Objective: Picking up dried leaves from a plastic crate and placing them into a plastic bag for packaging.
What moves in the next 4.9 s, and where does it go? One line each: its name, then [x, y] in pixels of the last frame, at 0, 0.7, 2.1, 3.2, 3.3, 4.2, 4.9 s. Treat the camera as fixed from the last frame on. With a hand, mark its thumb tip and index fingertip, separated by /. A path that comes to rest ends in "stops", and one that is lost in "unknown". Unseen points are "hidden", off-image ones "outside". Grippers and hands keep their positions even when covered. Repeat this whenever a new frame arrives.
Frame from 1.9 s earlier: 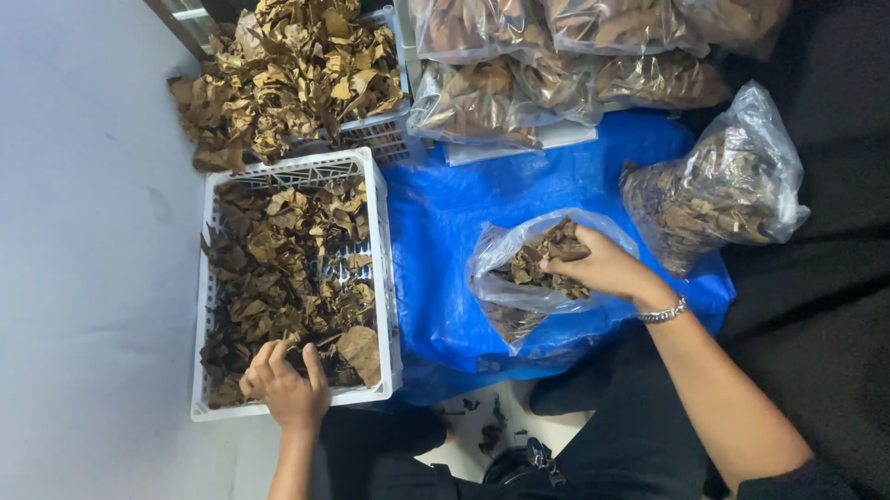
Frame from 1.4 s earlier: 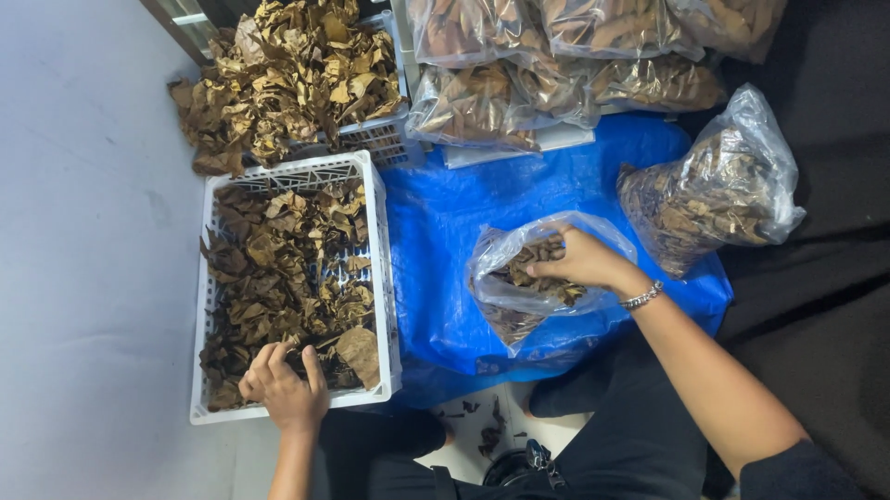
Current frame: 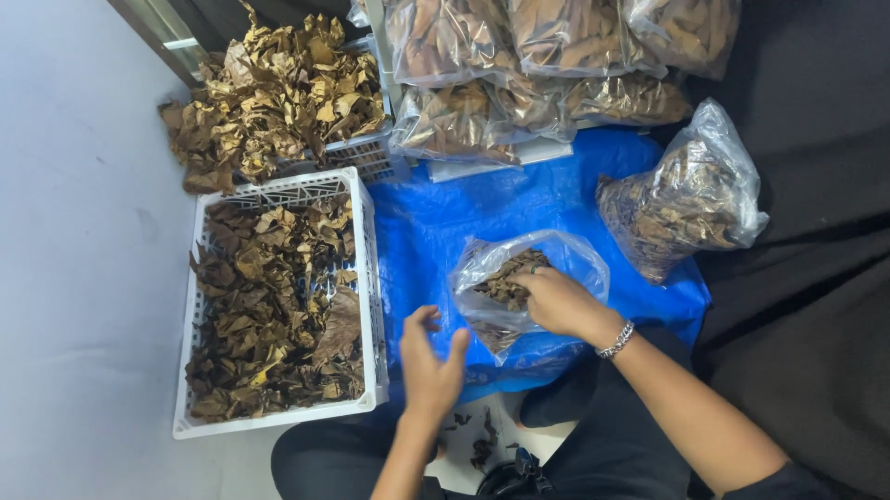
left hand: [463, 330]/[434, 309] [494, 296]/[452, 291] [486, 317]/[485, 315] [478, 327]/[480, 325] [477, 328]/[474, 324] [474, 331]/[480, 307] [480, 301]/[461, 279]
right hand: [535, 298]/[513, 281] [513, 295]/[495, 279] [494, 308]/[513, 292] [465, 311]/[483, 298] [466, 311]/[483, 298] [466, 321]/[480, 310] [487, 292]/[509, 295]

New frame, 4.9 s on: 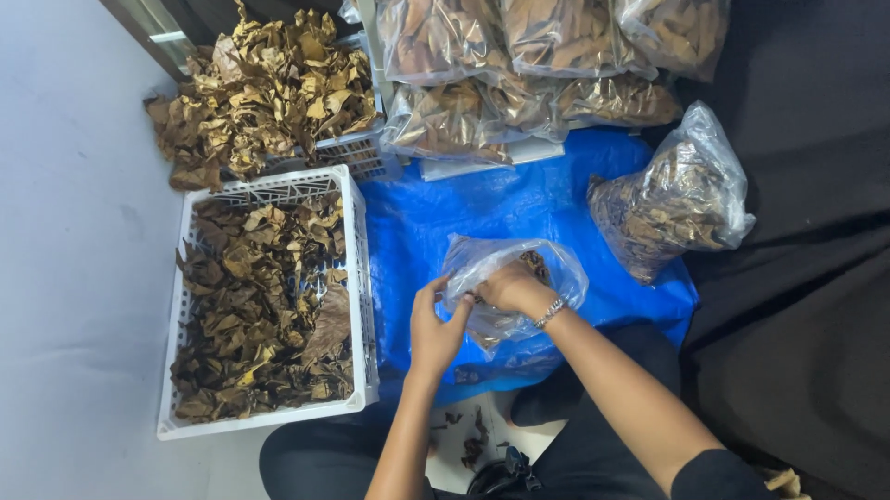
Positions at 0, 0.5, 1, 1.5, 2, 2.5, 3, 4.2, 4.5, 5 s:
handful of dried leaves: hidden hidden hidden hidden hidden hidden [264, 352] [256, 301] [283, 262] [471, 240]
left hand: [467, 299]/[447, 277] [478, 305]/[460, 292] [415, 340]/[400, 315] [282, 366]/[270, 360] [269, 365]/[251, 352] [266, 381]/[217, 364] [265, 379]/[218, 365] [265, 377]/[219, 364] [268, 376]/[224, 363] [268, 375]/[231, 365]
right hand: [474, 290]/[496, 293] [484, 294]/[498, 291] [510, 305]/[497, 289] [439, 430]/[427, 423] [328, 389]/[315, 381] [271, 382]/[241, 322] [283, 379]/[273, 351] [259, 322]/[258, 291] [279, 283]/[281, 266] [471, 246]/[464, 230]

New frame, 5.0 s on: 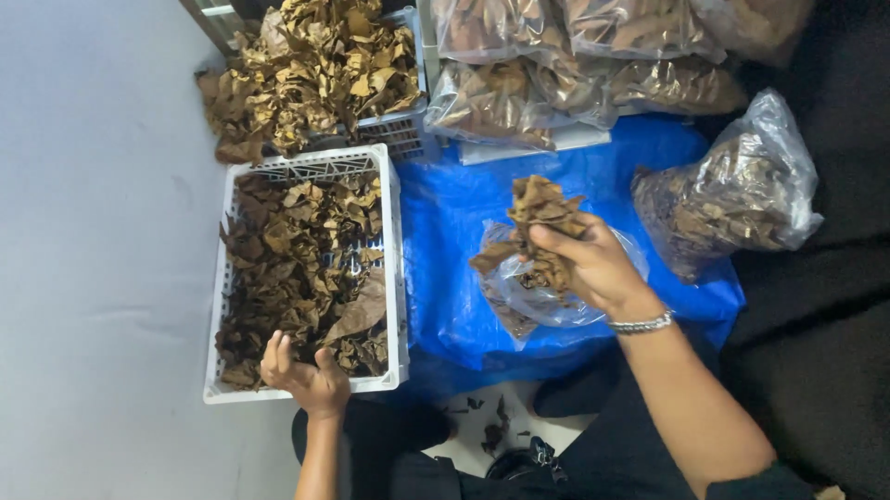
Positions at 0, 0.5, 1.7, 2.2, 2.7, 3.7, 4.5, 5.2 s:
open clear plastic bag, partly filled with leaves: [553, 278] [553, 278] [562, 279] [569, 277] [561, 270] [559, 299] [568, 299] [552, 300]
handful of dried leaves: [537, 229] [603, 273] [572, 277] hidden hidden hidden hidden hidden
left hand: [321, 349]/[288, 336] [369, 364]/[345, 343] [522, 294]/[518, 289] [532, 293]/[536, 294] [542, 297]/[548, 305] [546, 308]/[539, 308] [536, 308]/[532, 313] [554, 324]/[549, 338]
right hand: [537, 235]/[529, 219] [594, 283]/[592, 265] [581, 306]/[582, 273] [539, 288]/[556, 282] [513, 281]/[524, 281] [537, 330]/[542, 317] [525, 314]/[525, 280] [518, 311]/[518, 269]

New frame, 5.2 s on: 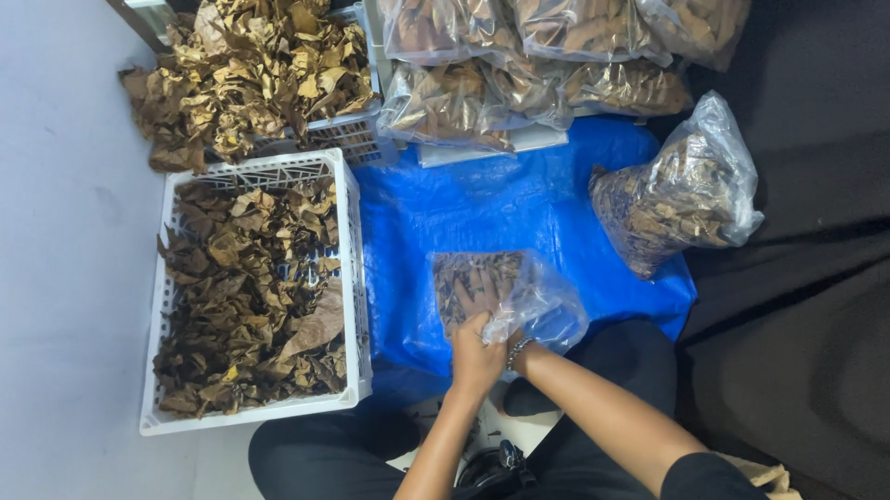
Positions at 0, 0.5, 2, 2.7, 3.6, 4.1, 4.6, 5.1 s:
open clear plastic bag, partly filled with leaves: [503, 299] [505, 283] [512, 283] [509, 280] [507, 284] [501, 282] stops
left hand: [503, 325]/[498, 340] [484, 308]/[480, 309] [500, 342]/[465, 320] [469, 321]/[477, 307] [477, 313]/[470, 302] [471, 320]/[462, 311] [470, 317]/[469, 306] [453, 299]/[442, 293]
right hand: [469, 312]/[467, 269] [458, 286]/[462, 237] [499, 299]/[511, 294] [494, 299]/[502, 295] [507, 269]/[517, 243] [463, 310]/[483, 245] [484, 246]/[507, 240] [452, 282]/[465, 265]

